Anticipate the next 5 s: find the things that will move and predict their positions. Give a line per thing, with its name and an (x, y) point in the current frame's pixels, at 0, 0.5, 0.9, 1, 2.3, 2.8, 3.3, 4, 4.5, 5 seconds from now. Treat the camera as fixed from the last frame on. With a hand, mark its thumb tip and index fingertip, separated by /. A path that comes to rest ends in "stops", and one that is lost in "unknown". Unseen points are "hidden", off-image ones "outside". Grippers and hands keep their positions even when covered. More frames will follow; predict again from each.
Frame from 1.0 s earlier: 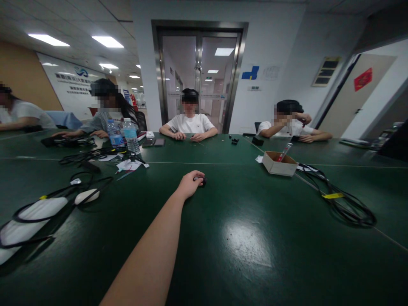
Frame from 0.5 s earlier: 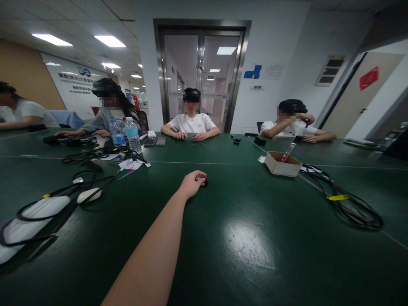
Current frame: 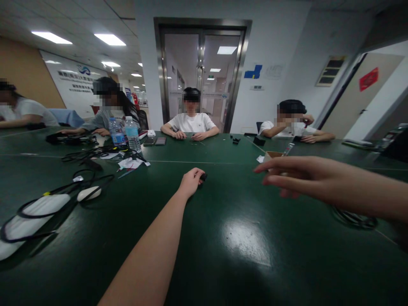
small black USB plug with metal tip: (195, 175) (194, 173) (188, 166) (190, 169) (196, 173) stops
left hand: (201, 172)/(205, 174) (196, 167)/(198, 170) (191, 166)/(189, 165) (195, 169)/(193, 166) (199, 170)/(199, 173) (199, 169)/(197, 176) (197, 167)/(196, 179) (199, 169)/(198, 175) (197, 168)/(199, 171) (196, 168)/(199, 169)

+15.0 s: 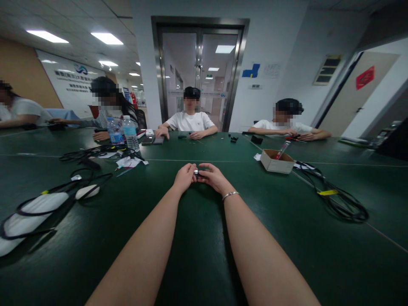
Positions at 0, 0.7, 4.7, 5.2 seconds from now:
left hand: (196, 165)/(197, 171) (194, 165)/(194, 167) (152, 203)/(156, 184) (198, 173)/(202, 169)

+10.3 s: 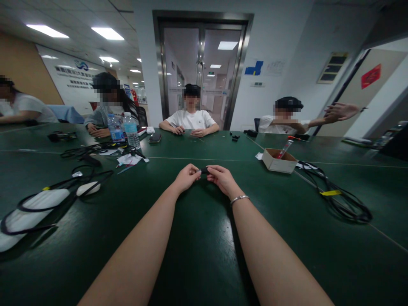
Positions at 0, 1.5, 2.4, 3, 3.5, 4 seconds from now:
left hand: (202, 172)/(199, 172) (196, 170)/(198, 168) (196, 172)/(200, 168) (197, 171)/(199, 165) (196, 171)/(199, 165) (197, 166)/(200, 168)

